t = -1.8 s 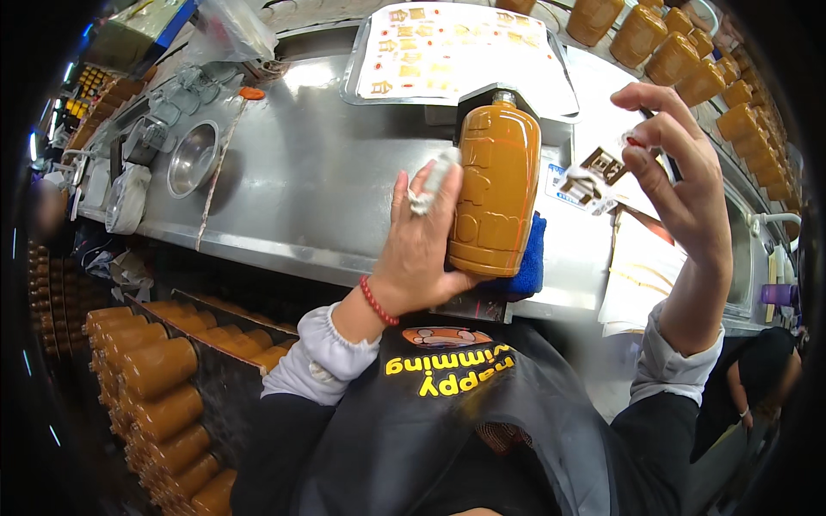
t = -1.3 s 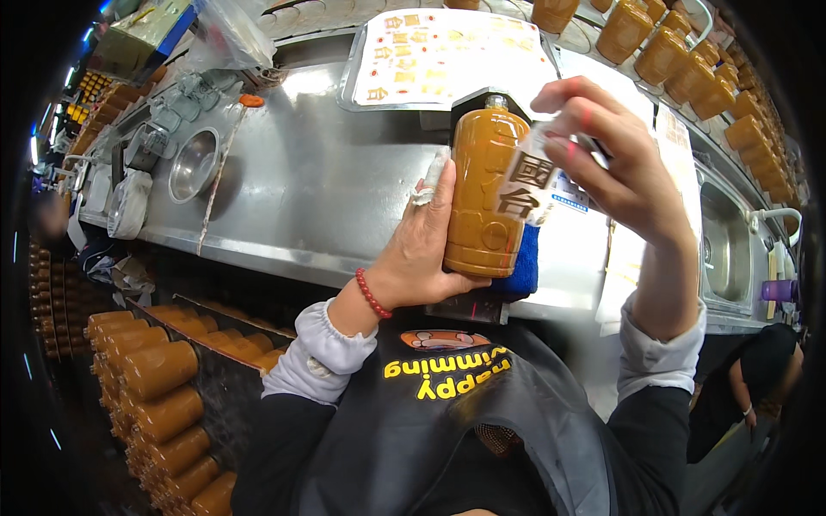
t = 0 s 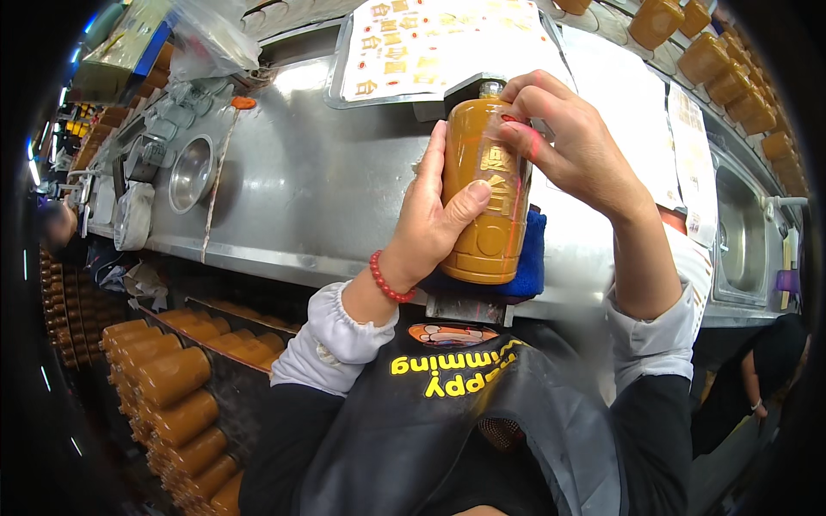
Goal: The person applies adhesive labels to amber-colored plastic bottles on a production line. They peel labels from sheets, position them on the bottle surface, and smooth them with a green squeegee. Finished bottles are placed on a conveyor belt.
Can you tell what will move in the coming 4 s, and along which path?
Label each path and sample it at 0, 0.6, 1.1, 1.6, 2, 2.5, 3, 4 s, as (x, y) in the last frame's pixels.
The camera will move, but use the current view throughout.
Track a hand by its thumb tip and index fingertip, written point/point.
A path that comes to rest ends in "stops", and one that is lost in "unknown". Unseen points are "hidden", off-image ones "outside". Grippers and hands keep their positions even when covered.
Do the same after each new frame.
green squeegee: hidden hidden hidden hidden hidden (543, 186) (563, 172) (551, 122)
left hand: (483, 184)/(449, 128) (478, 182)/(452, 127) (482, 186)/(448, 128) (484, 186)/(449, 128) (473, 159)/(446, 116) (505, 184)/(521, 138) (494, 181)/(513, 142) (506, 159)/(525, 118)
right hand: (502, 132)/(522, 125) (505, 134)/(526, 127) (525, 130)/(528, 100) (513, 198)/(532, 118) (506, 202)/(532, 118) (505, 204)/(531, 124) (529, 180)/(553, 113) (546, 103)/(545, 106)

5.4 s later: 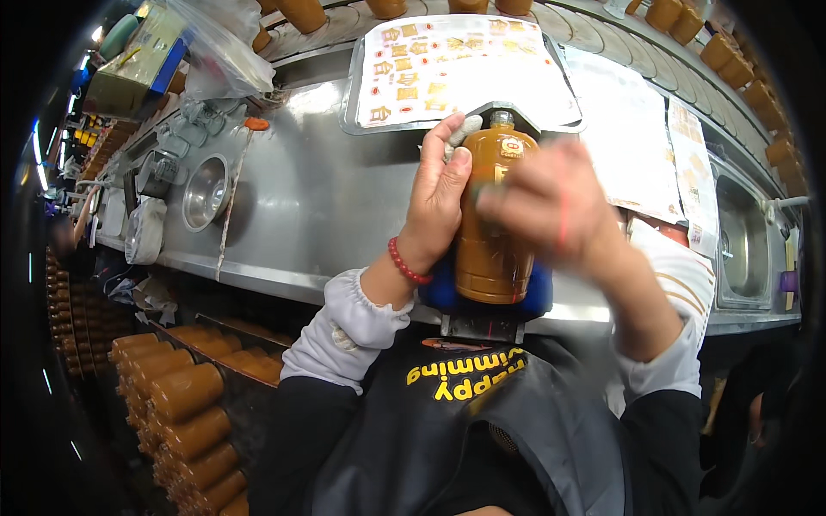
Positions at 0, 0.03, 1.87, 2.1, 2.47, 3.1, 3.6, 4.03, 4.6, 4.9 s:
gold Chinese character label: (508, 178) (509, 188) (504, 181) (508, 189) (513, 201) (487, 202) (482, 196) (488, 199) stops
green squeegee: (480, 196) (472, 238) (506, 246) (602, 205) hidden hidden hidden hidden hidden hidden
translucent white cover sheet: (623, 132) (623, 132) (623, 132) (623, 132) (619, 137) (622, 141) (618, 135) (633, 129) (619, 118) (637, 103)
left hand: (466, 149)/(468, 117) (463, 149)/(466, 117) (504, 291)/(458, 198) (503, 299)/(462, 203) (499, 302)/(463, 211) (491, 290)/(448, 206) (486, 285)/(442, 206) (494, 282)/(450, 201) stops
right hand: (510, 241)/(495, 227) (508, 260)/(486, 248) (540, 232)/(537, 214) (595, 197)/(586, 169) (586, 94)/(577, 89) (613, 193)/(615, 181) (618, 152)/(621, 154) (671, 132)/(688, 138) (616, 158)/(625, 149) (660, 106)/(665, 112)

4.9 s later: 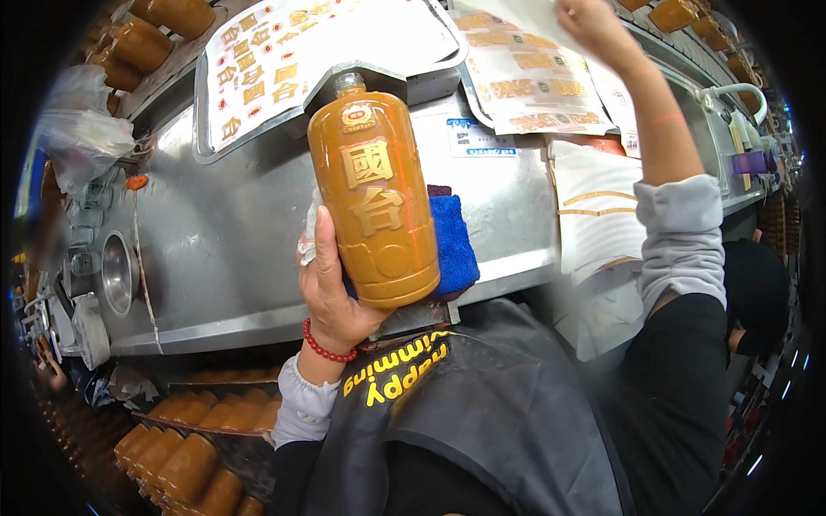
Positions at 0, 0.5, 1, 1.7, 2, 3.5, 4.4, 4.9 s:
amber bottle: (373, 196) (372, 195) (374, 196) (344, 189) (364, 193) (363, 211) (362, 209) (363, 204)
gold Chinese character label: (370, 173) (362, 170) (354, 167) (331, 158) (339, 169) (353, 213) (347, 208) (345, 198)
translucent white cover sheet: (529, 15) (600, 33) (679, 81) (650, 297) (614, 299) hidden hidden hidden
left hand: (406, 271)/(317, 204) (405, 271)/(317, 204) (401, 283)/(308, 207) (351, 274)/(280, 219) (382, 283)/(283, 217) (381, 298)/(311, 244) (378, 294)/(305, 242) (380, 290)/(303, 238)
right hand: (557, 12)/(564, 17) outside (734, 75)/(726, 62) (666, 330)/(660, 324) (676, 301)/(676, 296) (540, 22)/(546, 2) (559, 50)/(568, 43) (561, 41)/(577, 50)

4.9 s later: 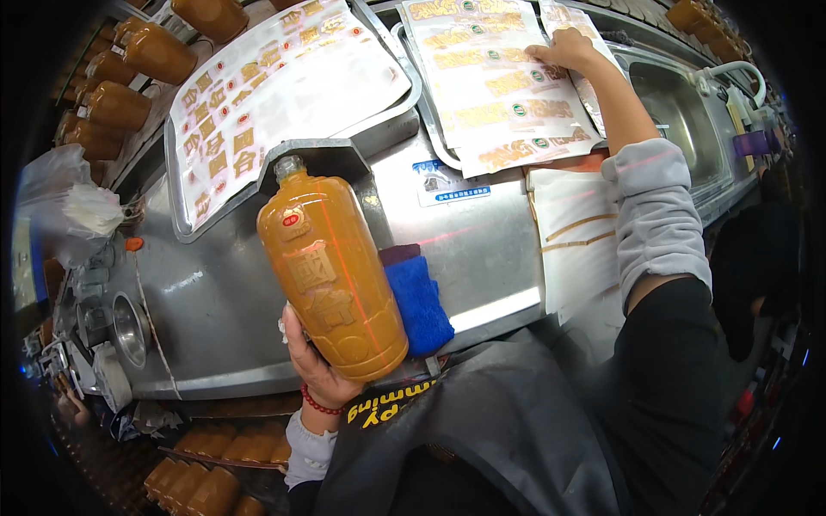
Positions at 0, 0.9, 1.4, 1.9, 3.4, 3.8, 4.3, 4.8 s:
gold Chinese character label: (314, 273) (312, 267) (317, 257) (336, 227) (331, 244) stops
gold strip label with green emblem: (493, 55) (495, 64) (502, 65) (559, 64) (382, 292) (382, 291) (383, 286) (380, 294)
left hand: (366, 344)/(284, 310) (361, 340)/(282, 305) (366, 334)/(285, 299) (386, 332)/(290, 283) (319, 324)/(325, 326) stops
right hand: (535, 41)/(554, 47) (547, 65)/(562, 64) (564, 55)/(572, 53) (580, 14)/(595, 12) (450, 276)/(456, 281) (446, 276)/(453, 282) (438, 270)/(443, 267) (413, 327)/(389, 295)

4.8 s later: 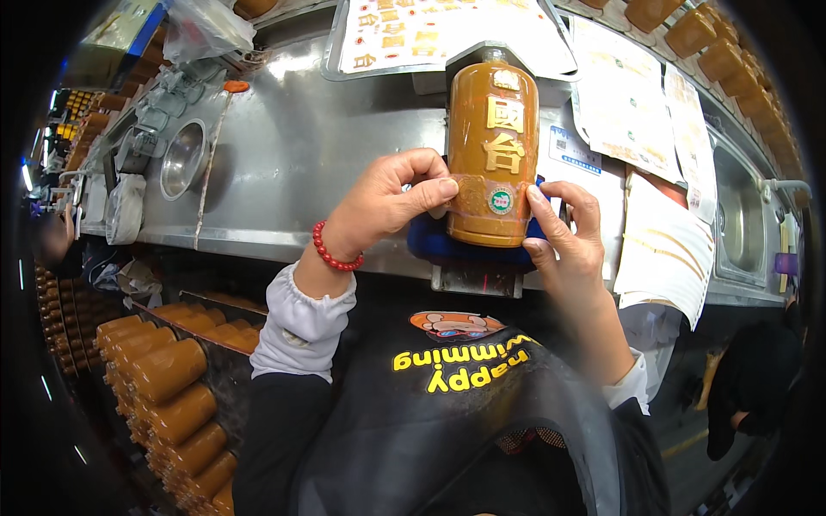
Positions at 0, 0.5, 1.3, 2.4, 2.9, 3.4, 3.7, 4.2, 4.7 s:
gold Chinese character label: (505, 123) (504, 123) (512, 125) (503, 122) (482, 120) (470, 119) (471, 120) (469, 117) (451, 124)
green squeegee: hidden hidden hidden hidden hidden hidden hidden (523, 198) (542, 213)
gold strip label with green emblem: (501, 200) (501, 199) (512, 192) (498, 197) (475, 196) (467, 196) (467, 196) (464, 194) (445, 192)
left hand: (452, 186)/(444, 197) (447, 183)/(432, 152) (484, 237)/(498, 204) (494, 243)/(475, 163) (493, 246)/(446, 149) (499, 250)/(456, 148) (500, 249)/(467, 152) (496, 251)/(460, 150) (484, 248)/(424, 149)
right hand: (521, 239)/(525, 191) (513, 249)/(525, 189) (528, 246)/(519, 206) (515, 252)/(515, 205) (513, 246)/(512, 201) (562, 223)/(547, 183) (543, 234)/(521, 190) (536, 184)/(543, 159) (549, 194)/(547, 186)

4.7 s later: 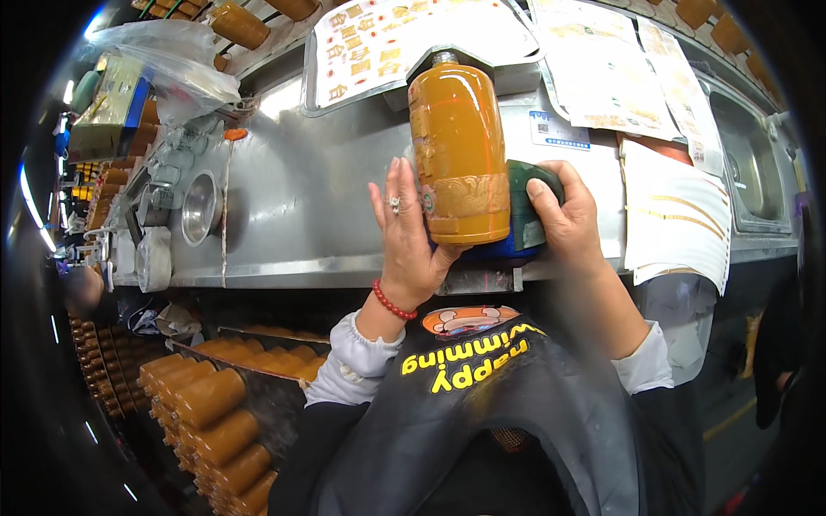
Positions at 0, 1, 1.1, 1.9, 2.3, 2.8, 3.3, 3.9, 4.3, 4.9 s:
gold Chinese character label: (419, 135) (456, 122) (455, 121) (469, 122) (468, 121) (493, 114) hidden hidden hidden hidden
green squeegee: (529, 201) (531, 211) (536, 190) (547, 193) (521, 215) (512, 201) (532, 204) (530, 200) (511, 199) (521, 187)
gold strip label with green emblem: (429, 200) (467, 196) (467, 196) (481, 194) (482, 197) (502, 195) (481, 193) (482, 191) (476, 191) (483, 191)
left hand: (475, 247)/(402, 164) (476, 244)/(413, 153) (478, 242)/(413, 151) (483, 199)/(411, 126) (464, 236)/(406, 141) (483, 238)/(409, 145) (448, 200)/(417, 140) (442, 199)/(424, 141) (486, 245)/(415, 149) (493, 241)/(421, 153)
right hand: (531, 181)/(530, 173) (514, 226)/(502, 193) (512, 220)/(501, 190) (529, 197)/(534, 175) (513, 228)/(501, 198) (509, 240)/(491, 215) (533, 180)/(532, 179) (533, 188)/(531, 155) (514, 182)/(507, 151) (520, 168)/(514, 138)

